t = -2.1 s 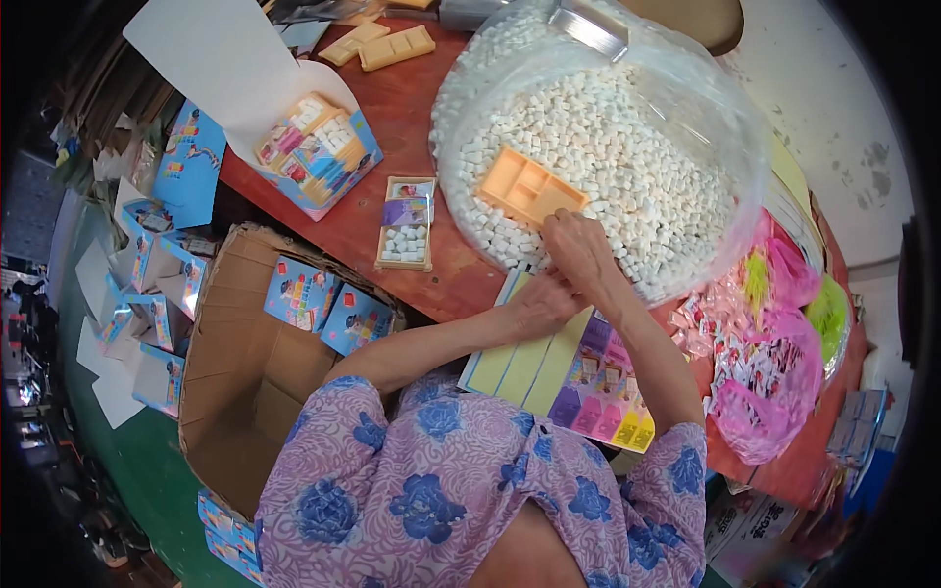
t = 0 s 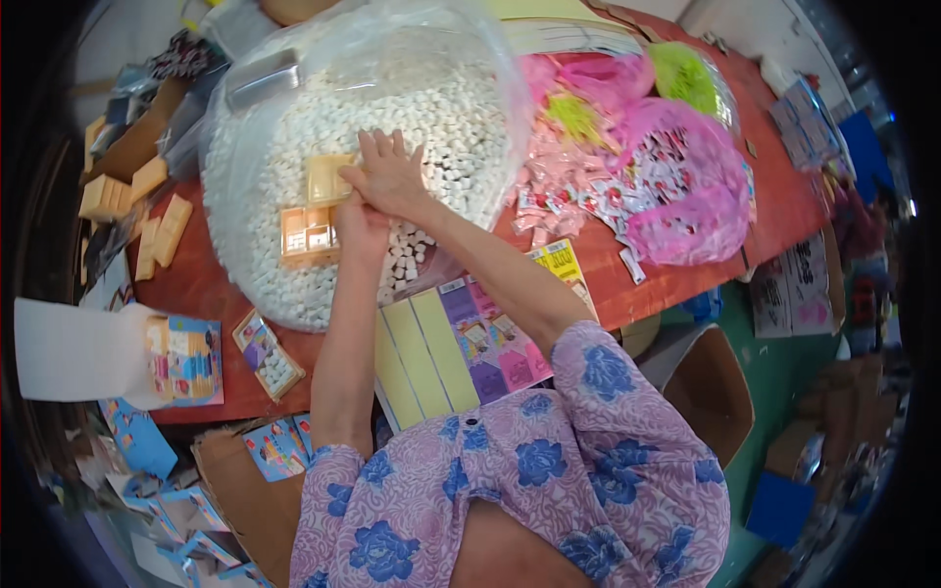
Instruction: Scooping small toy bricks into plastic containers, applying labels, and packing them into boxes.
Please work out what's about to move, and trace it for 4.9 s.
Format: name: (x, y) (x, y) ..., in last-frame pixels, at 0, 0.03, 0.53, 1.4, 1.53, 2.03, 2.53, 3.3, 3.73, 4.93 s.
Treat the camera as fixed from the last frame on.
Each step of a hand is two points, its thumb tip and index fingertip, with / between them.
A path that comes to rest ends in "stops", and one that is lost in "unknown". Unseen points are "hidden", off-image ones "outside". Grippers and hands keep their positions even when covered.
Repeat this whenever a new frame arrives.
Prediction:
orange compartment tray: (338, 178) (344, 178) (359, 177) (367, 178) (366, 178) (368, 180) (370, 183) (410, 193) (416, 198) (402, 206)
small white sachet: hidden hidden hidden hidden hidden (588, 197) (574, 147) (414, 145) (386, 172) (378, 182)
handful of small white pieces: hidden hidden (382, 174) (391, 176) (390, 176) (393, 180) (394, 182) (434, 210) (436, 211) (424, 222)
left hand: (365, 180)/(376, 170) (365, 181)/(376, 169) (357, 186)/(366, 172) (363, 187)/(373, 174) (363, 186)/(372, 173) (364, 189)/(374, 177) (368, 190)/(376, 178) (408, 191)/(418, 178) (406, 197)/(417, 179) (397, 208)/(403, 186)
right hand: (352, 173)/(374, 138) (355, 171)/(377, 135) (579, 246)/(582, 239) (583, 232)/(581, 225) (576, 233)/(575, 228) (591, 207)/(597, 200) (579, 154)/(587, 154) (419, 157)/(416, 150) (401, 175)/(390, 160) (427, 108)/(424, 102)

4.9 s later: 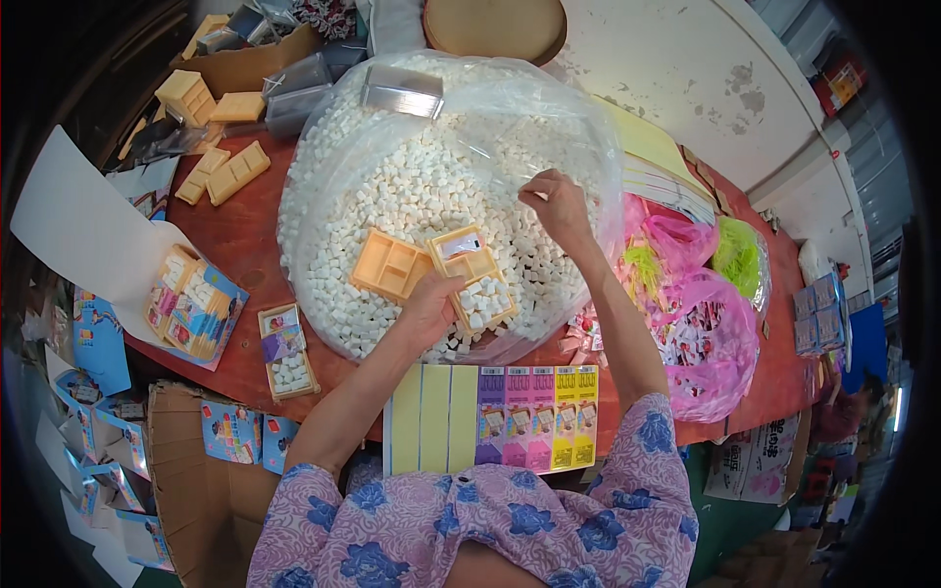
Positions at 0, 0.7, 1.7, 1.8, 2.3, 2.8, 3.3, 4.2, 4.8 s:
orange compartment tray: (472, 278) (479, 275) (469, 319) (456, 316) (437, 369) (427, 372) stops
small white sachet: (460, 245) (467, 239) (468, 283) (455, 276) (447, 353) (441, 347) (448, 345) (439, 340) (436, 340)
clear plastic lid: (497, 165) (488, 276) (469, 319) (456, 316) (437, 369) (427, 372) stops
yellow sheet of colorful labels: (493, 419) (493, 419) (493, 419) (493, 419) (493, 419) (493, 433) stops
handful of small white pieces: (485, 301) (493, 297) (472, 350) (461, 349) (416, 399) (415, 399) (423, 401) (437, 402) (433, 402)
left hand: (469, 279)/(479, 259) (441, 245)/(486, 246) (472, 309)/(471, 292) (459, 312)/(461, 296) (436, 373)/(443, 355) (432, 371)/(439, 353) (441, 371)/(449, 351) (440, 366)/(445, 349) (438, 367)/(442, 349)
right hand: (530, 198)/(529, 192) (533, 243)/(536, 260) (502, 306)/(494, 303) (500, 317)/(494, 318) (496, 386)/(496, 373) (500, 402)/(494, 380) (505, 404)/(496, 383) (505, 409)/(492, 387) (507, 408)/(511, 386)

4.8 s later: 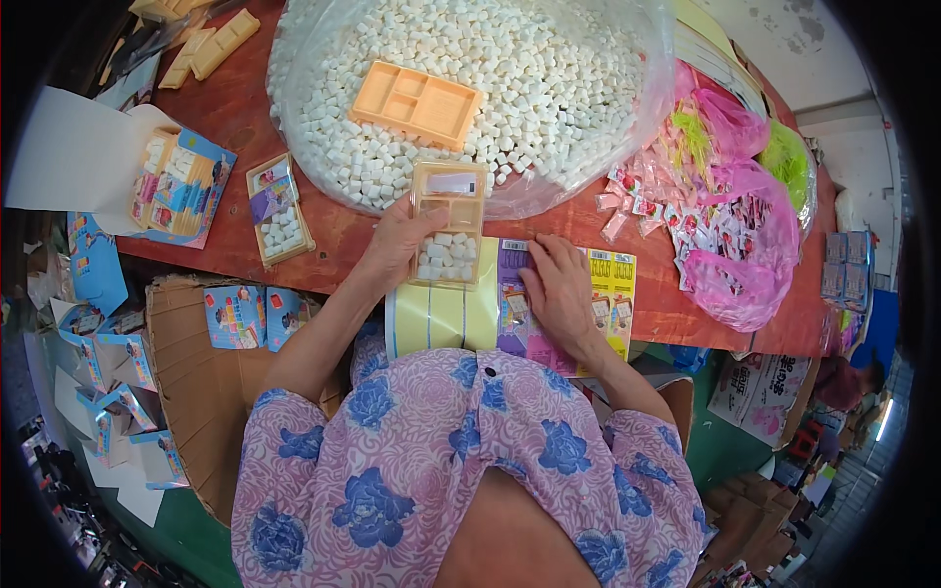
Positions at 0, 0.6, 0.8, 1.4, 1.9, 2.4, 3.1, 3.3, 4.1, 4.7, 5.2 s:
orange compartment tray: (447, 225) (447, 220) (446, 218) (443, 211) (485, 199) (487, 202) (500, 215) (509, 215) (524, 206) (517, 253) (517, 277)
small white sachet: (451, 184) (449, 180) (447, 175) (441, 171) (474, 156) (478, 156) (509, 175) (529, 173) (531, 168) hidden hidden
clear plastic lid: (447, 225) (447, 220) (446, 218) (443, 211) (485, 199) (487, 202) (500, 215) (509, 215) (524, 206) hidden hidden
purple sticker label: (512, 301) (509, 303) (512, 304) (701, 381) (522, 215) (498, 201) (480, 229) (484, 204) (524, 208) (483, 240) (437, 284)
handful of small white pieces: (447, 257) (447, 254) (447, 251) (445, 242) (494, 241) (496, 241) (494, 260) (498, 253) (518, 250) hidden hidden
left hand: (454, 214)/(458, 195) (452, 211)/(456, 190) (453, 209)/(457, 188) (450, 202)/(451, 179) (478, 184)/(486, 168) (479, 191)/(483, 169) (497, 198)/(508, 182) (457, 165)/(479, 169) (504, 217)/(513, 207) (478, 233)/(492, 214) (470, 259)/(491, 233)
right hand: (532, 269)/(537, 243) (525, 271)/(527, 263) (523, 276)/(524, 268) (724, 366)/(735, 353) (595, 185)/(607, 173) (561, 179)/(573, 169) (512, 217)/(534, 151) (528, 206)/(549, 159) (533, 202)/(585, 146) (519, 263)/(516, 228) (516, 289)/(507, 262)

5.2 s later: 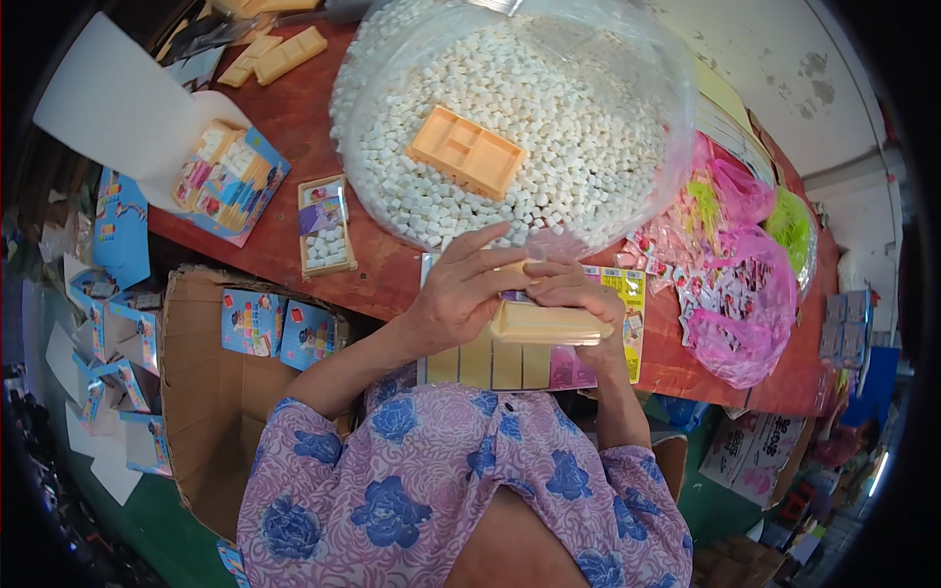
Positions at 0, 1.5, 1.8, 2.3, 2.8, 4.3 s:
orange compartment tray: (547, 316) (387, 274) (383, 277) (381, 285) (384, 218) (320, 198)
filled tray pack with purple label: (325, 225) (351, 220) (355, 217) (334, 227) (332, 228) hidden
small white sachet: hidden (375, 245) (373, 246) (370, 260) (377, 183) hidden
clear plastic lid: hidden (387, 274) (383, 277) (381, 285) (384, 218) (320, 198)
purple sticker label: (518, 295) (384, 269) (380, 271) (378, 285) (380, 212) (312, 190)
handful of small white pieces: hidden (405, 301) (398, 305) (403, 312) (395, 250) (325, 225)
left hand: (506, 297)/(530, 276) (341, 223)/(311, 208) (348, 219)/(318, 203) (329, 221)/(329, 205) (319, 225)/(318, 204) (281, 146)/(278, 129)
right hand: (546, 326)/(540, 302) (400, 260)/(418, 209) (397, 265)/(409, 207) (395, 273)/(390, 224) (394, 202)/(395, 175) (317, 174)/(336, 152)

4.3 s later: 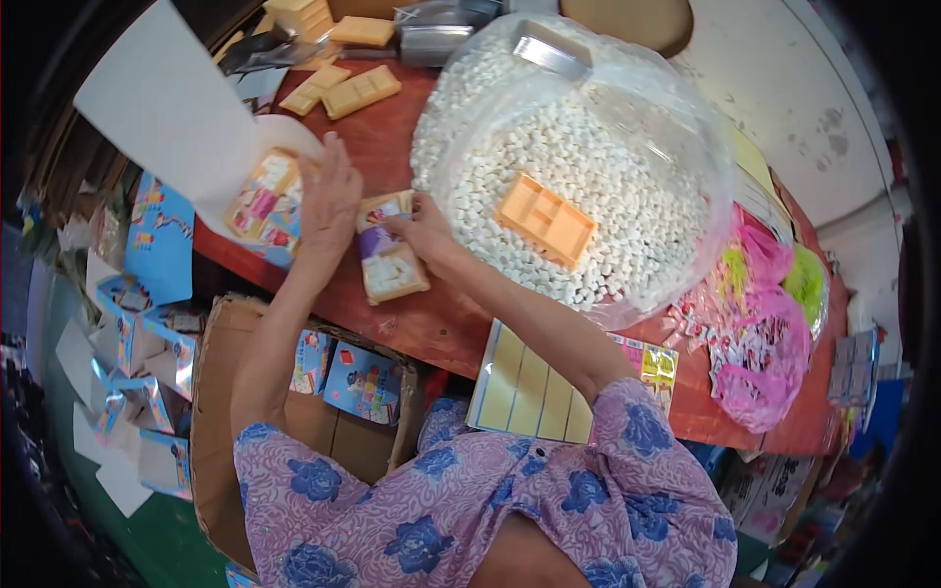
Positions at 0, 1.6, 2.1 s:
orange compartment tray: (391, 247) (377, 219) (377, 219)
orange compartment tray: (545, 220) (566, 223) (569, 203)
clear plastic lid: (391, 247) (377, 219) (377, 219)
purple sticker label: (384, 238) (376, 205) (376, 205)
handful of small white pieces: (394, 275) (375, 239) (375, 239)
left hand: (355, 188)/(352, 170) (586, 233)/(585, 221) (583, 210)/(568, 214)
right hand: (388, 222)/(406, 201) (588, 274)/(588, 256) (620, 215)/(622, 209)

